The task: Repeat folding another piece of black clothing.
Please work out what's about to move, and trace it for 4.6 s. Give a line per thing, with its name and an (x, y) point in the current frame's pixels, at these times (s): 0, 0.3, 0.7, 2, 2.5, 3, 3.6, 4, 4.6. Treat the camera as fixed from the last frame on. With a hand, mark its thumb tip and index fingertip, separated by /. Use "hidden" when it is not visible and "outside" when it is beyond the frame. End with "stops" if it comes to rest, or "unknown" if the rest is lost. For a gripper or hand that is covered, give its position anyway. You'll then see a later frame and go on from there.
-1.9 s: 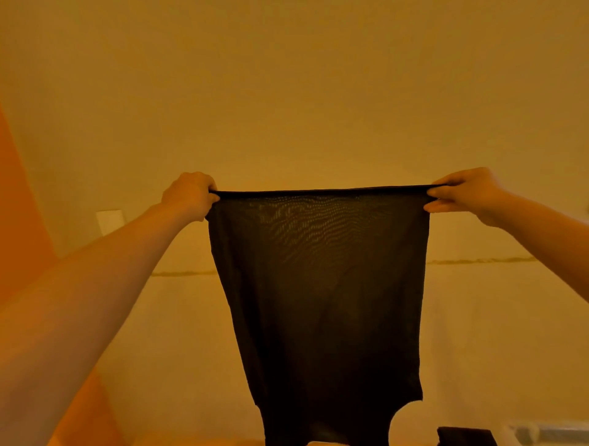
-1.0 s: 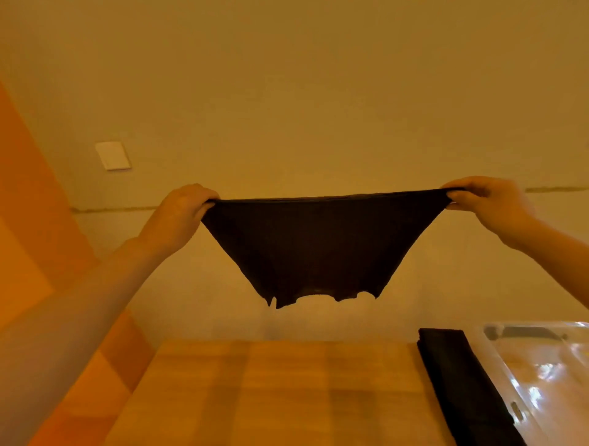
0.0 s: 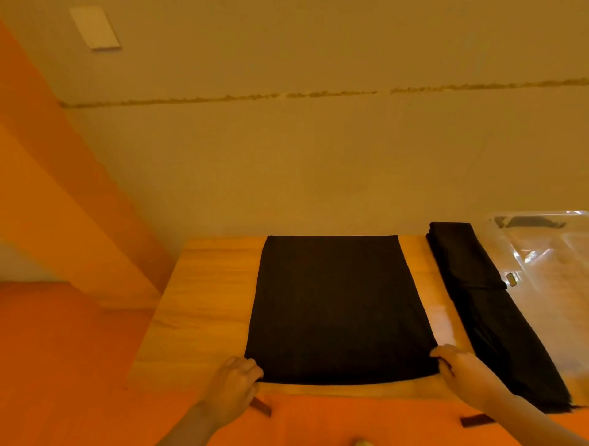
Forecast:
black sleeveless top: (339, 311) (331, 321) (332, 319) (340, 316) (341, 315) (346, 315) (341, 313) (342, 311) (343, 316)
left hand: (257, 423)/(263, 404) (264, 388)/(262, 388) (282, 323)/(274, 297) (268, 256)/(268, 255) (290, 269)/(283, 253) (288, 255)/(282, 239) (283, 346)/(280, 330) (298, 365)/(300, 347) (265, 405)/(274, 392)
right hand: (440, 366)/(430, 361) (422, 363)/(421, 363) (385, 327)/(389, 302) (377, 280)/(383, 264) (376, 270)/(384, 255) (379, 259)/(388, 242) (394, 355)/(387, 332) (401, 376)/(391, 349) (443, 430)/(423, 394)

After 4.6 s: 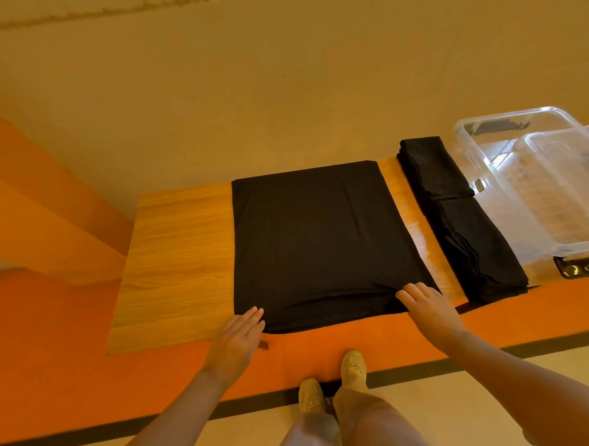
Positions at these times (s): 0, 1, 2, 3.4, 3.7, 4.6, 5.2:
black sleeveless top: (322, 246) (310, 227) (332, 270) (314, 232) (312, 230) (325, 255) (322, 262)
left hand: (257, 340)/(264, 327) (203, 279)/(208, 267) (217, 336)/(224, 328) (240, 207)/(232, 200) (284, 263)/(276, 244) (276, 299)/(262, 282) (274, 211)/(265, 195)
right hand: (421, 328)/(402, 303) (435, 248)/(430, 237) (472, 303)/(466, 297) (373, 191)/(376, 180) (360, 242)/(357, 223) (393, 282)/(392, 257) (341, 203)/(342, 185)

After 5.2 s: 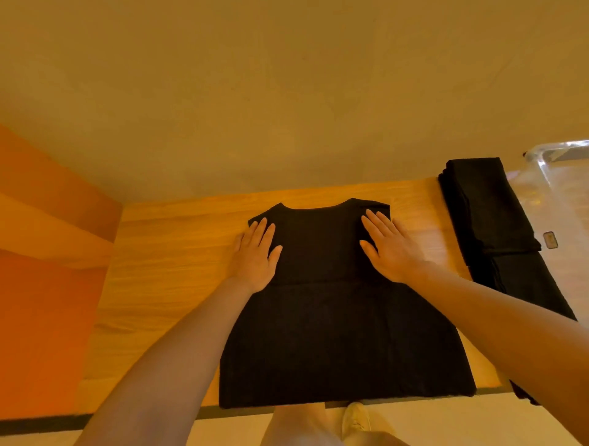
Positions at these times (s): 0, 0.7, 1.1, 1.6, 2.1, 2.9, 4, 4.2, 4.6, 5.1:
black sleeveless top: (333, 313) (332, 307) (334, 312) (338, 313) (337, 280) (327, 275) (332, 279) (336, 290) (339, 310) (346, 328)
left hand: (279, 243)/(270, 220) (258, 289)/(253, 273) (235, 298)/(235, 292) (229, 290)/(228, 286) (219, 207)/(219, 204) (276, 219)/(264, 197) (295, 322)/(284, 292) (285, 360)/(268, 324) (267, 412)/(240, 365) (234, 414)/(237, 400)
right hand: (363, 239)/(366, 213) (405, 262)/(403, 237) (425, 284)/(429, 277) (437, 283)/(440, 279) (446, 193)/(445, 188) (374, 212)/(386, 190) (372, 317)/(377, 285) (394, 350)/(399, 314) (429, 390)/(441, 345) (468, 391)/(453, 366)

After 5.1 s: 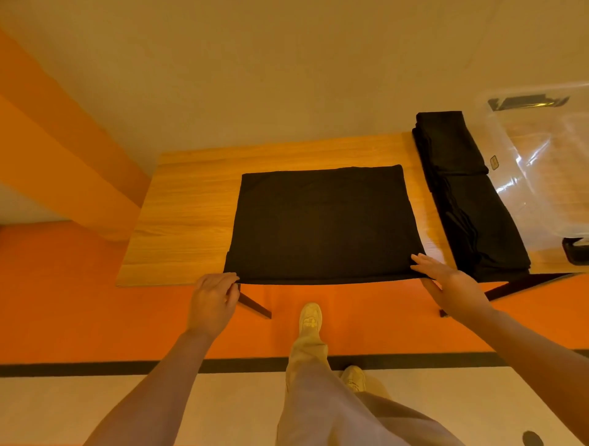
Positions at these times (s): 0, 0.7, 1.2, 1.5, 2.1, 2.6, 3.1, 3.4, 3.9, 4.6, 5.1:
black sleeveless top: (324, 226) (325, 220) (324, 192) (320, 169) (312, 160) (318, 168) (320, 172) (330, 186) (348, 172) (377, 178) (366, 173)
left hand: (235, 289)/(237, 279) (221, 240)/(223, 235) (232, 164)/(232, 165) (243, 134)/(241, 138) (313, 162)/(317, 160) (317, 177)/(323, 174) (325, 183)/(335, 182) (338, 175)/(339, 155) (312, 141)/(319, 143) (405, 166)/(411, 157) (361, 160)/(364, 152)
right hand: (423, 279)/(411, 261) (435, 222)/(430, 217) (410, 149)/(414, 149) (396, 125)/(397, 130) (317, 163)/(315, 158) (320, 183)/(318, 175) (334, 182)/(331, 180) (355, 174)/(352, 173) (403, 155)/(399, 150) (423, 138)/(416, 134) (413, 132)/(406, 125)

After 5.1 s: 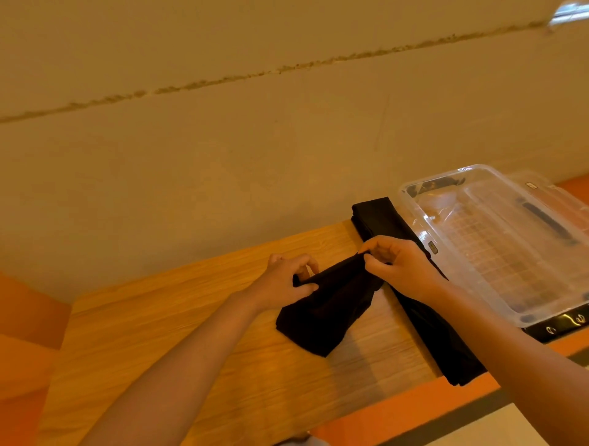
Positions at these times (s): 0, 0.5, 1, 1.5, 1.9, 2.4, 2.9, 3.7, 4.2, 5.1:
black sleeveless top: (329, 303) (324, 295) (323, 296) (319, 300) (299, 290) (286, 256) (286, 283) (255, 227) (261, 237) (293, 348)
left hand: (319, 283)/(319, 273) (284, 283)/(285, 275) (284, 295)/(290, 289) (279, 311)/(275, 311) (259, 278)/(245, 275) (241, 240)/(232, 239) (229, 254)/(219, 257) (194, 178)/(186, 175) (211, 266)/(210, 258) (290, 399)/(279, 375)
right hand: (364, 258)/(357, 254) (363, 248)/(357, 243) (373, 249)/(366, 244) (360, 259)/(353, 256) (363, 232)/(356, 228) (356, 168)/(346, 163) (336, 184)/(327, 181) (311, 147)/(302, 148) (324, 227)/(314, 219) (332, 396)/(317, 368)

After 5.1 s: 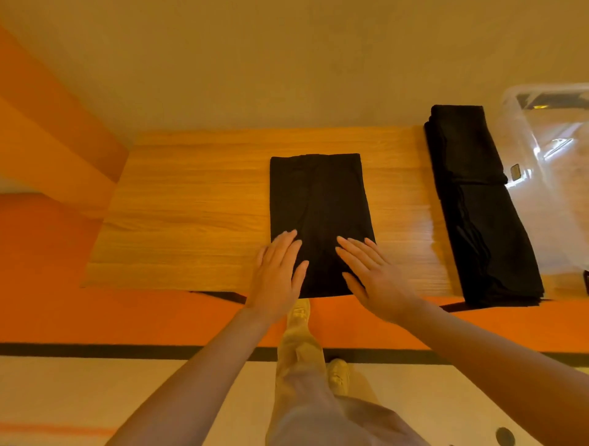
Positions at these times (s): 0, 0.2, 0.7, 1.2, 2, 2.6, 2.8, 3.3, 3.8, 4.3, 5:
black sleeveless top: (320, 223) (322, 223) (320, 222) (319, 219) (324, 213) (318, 206) (320, 215) (326, 232) (331, 229) (329, 221) (328, 221)
left hand: (305, 260)/(300, 242) (316, 250)/(304, 226) (306, 238)/(292, 210) (300, 207)/(284, 182) (297, 155)/(285, 135) (298, 263)/(306, 237) (297, 298)/(298, 259) (281, 296)/(288, 281) (282, 242)/(282, 242) (285, 215)/(276, 219) (305, 254)/(293, 228)
right hand: (344, 272)/(337, 248) (322, 259)/(325, 230) (334, 240)/(344, 211) (329, 207)/(347, 182) (333, 154)/(350, 135) (346, 248)/(340, 226) (352, 278)/(348, 248) (372, 303)/(356, 279) (383, 243)/(379, 239) (374, 218)/(383, 218) (357, 244)/(370, 223)

